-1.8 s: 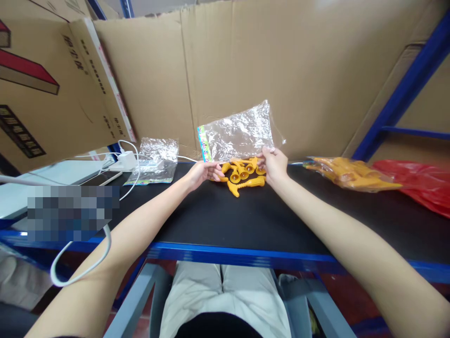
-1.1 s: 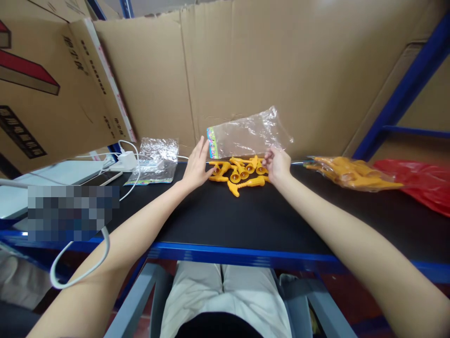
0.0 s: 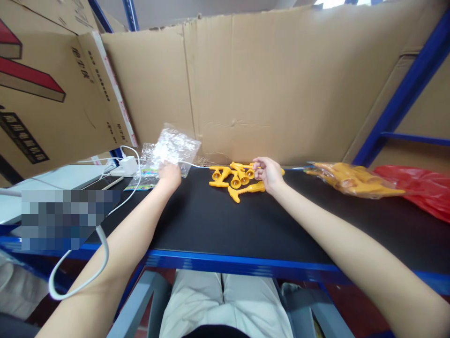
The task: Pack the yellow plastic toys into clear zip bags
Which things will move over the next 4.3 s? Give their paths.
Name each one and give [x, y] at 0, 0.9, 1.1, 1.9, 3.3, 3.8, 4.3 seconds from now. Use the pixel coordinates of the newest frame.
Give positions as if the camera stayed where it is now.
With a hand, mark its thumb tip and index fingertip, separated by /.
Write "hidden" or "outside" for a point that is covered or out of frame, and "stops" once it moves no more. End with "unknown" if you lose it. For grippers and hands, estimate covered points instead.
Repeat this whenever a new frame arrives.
clear zip bag with colorful header: [353, 177] [353, 177] [353, 177] [353, 177] hidden [325, 155] [273, 142]
right hand: [259, 159]/[257, 161] [235, 187]/[236, 190] [236, 188]/[235, 189] [236, 187]/[232, 187] unknown

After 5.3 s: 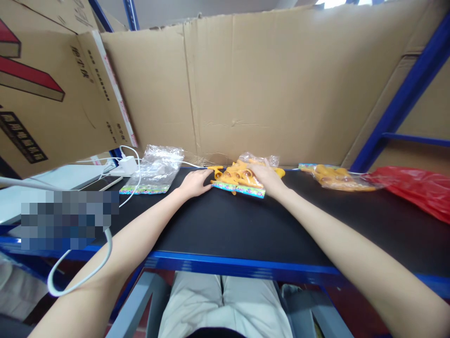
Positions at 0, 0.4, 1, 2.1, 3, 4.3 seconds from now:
clear zip bag with colorful header: [245, 176] [240, 179] [238, 164] [234, 152] [230, 147] [228, 170]
left hand: [213, 185]/[215, 171] [214, 186]/[224, 170] [218, 157]/[221, 160] [216, 144]/[216, 144] [217, 150]/[223, 152] [215, 169]/[214, 161]
right hand: [254, 175]/[244, 172] [248, 176]/[237, 171] [247, 167]/[245, 150] [237, 121]/[241, 132] [242, 125]/[237, 128] [249, 164]/[250, 154]

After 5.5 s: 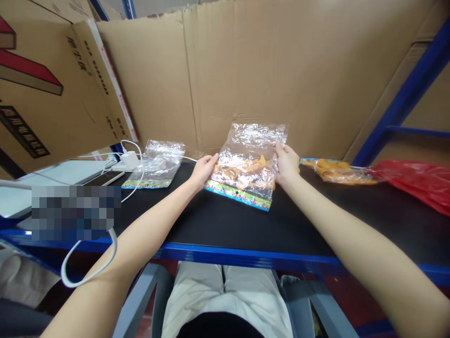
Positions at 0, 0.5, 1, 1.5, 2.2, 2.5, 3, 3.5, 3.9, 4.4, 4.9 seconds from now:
clear zip bag with colorful header: [248, 165] [247, 169] [243, 166] [241, 185] [230, 177] [233, 167] [236, 156] [237, 157] [237, 155] [242, 146] [235, 147]
left hand: [219, 154]/[214, 166] [210, 152]/[211, 160] [220, 155]/[216, 165] [212, 153]/[211, 162] [198, 148]/[199, 157] [204, 149]/[206, 158] [213, 151]/[212, 162] [210, 148]/[205, 163] [208, 153]/[206, 147] [246, 188]/[257, 168] [227, 176]/[250, 166]

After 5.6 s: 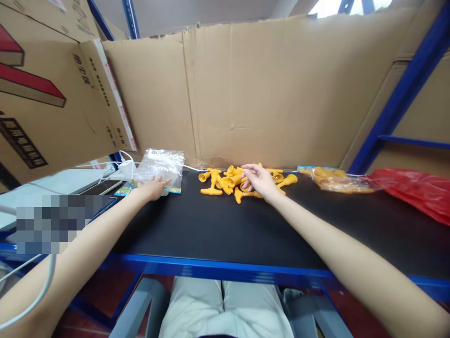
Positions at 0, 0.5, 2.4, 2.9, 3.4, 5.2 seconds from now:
clear zip bag with colorful header: [181, 167] [158, 171] [155, 174] stops
clear zip bag with colorful header: [335, 180] [335, 180] hidden [328, 184] [321, 181] [250, 180]
right hand: [243, 170]/[242, 169] [237, 184]/[235, 183] unknown

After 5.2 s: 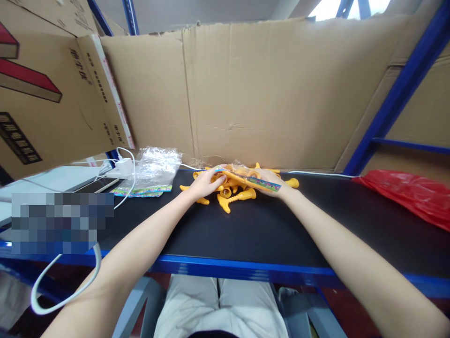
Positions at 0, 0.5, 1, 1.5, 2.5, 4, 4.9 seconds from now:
clear zip bag with colorful header: [247, 178] [251, 176] [253, 176] [254, 161] [255, 160] [226, 164] [237, 166]
left hand: [225, 177]/[228, 168] [225, 174]/[226, 174] [226, 172]/[225, 178] [236, 151]/[236, 155] [239, 149]/[242, 150] [195, 155]/[210, 159] [214, 167]/[212, 154]
right hand: [246, 183]/[239, 174] [250, 182]/[250, 181] [253, 188]/[248, 179] [270, 149]/[268, 156] [269, 147]/[267, 145] [271, 153]/[264, 151] [265, 156]/[262, 157]

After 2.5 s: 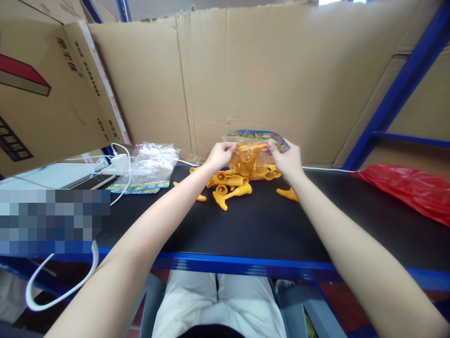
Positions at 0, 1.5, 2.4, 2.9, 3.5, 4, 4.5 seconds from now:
clear zip bag with colorful header: [253, 155] [224, 159] [235, 161] [233, 163] [235, 161] [224, 162] [227, 154]
left hand: [237, 144]/[240, 145] [191, 151]/[207, 154] [212, 163]/[210, 150] [222, 168]/[219, 159] [217, 161]/[214, 165] [203, 155]/[207, 159] [200, 150]/[202, 159]
right hand: [267, 141]/[265, 139] [270, 148]/[262, 146] [263, 151]/[261, 152] [259, 150]/[257, 145] [261, 149]/[260, 147] [248, 154]/[250, 167] [251, 152]/[256, 160]

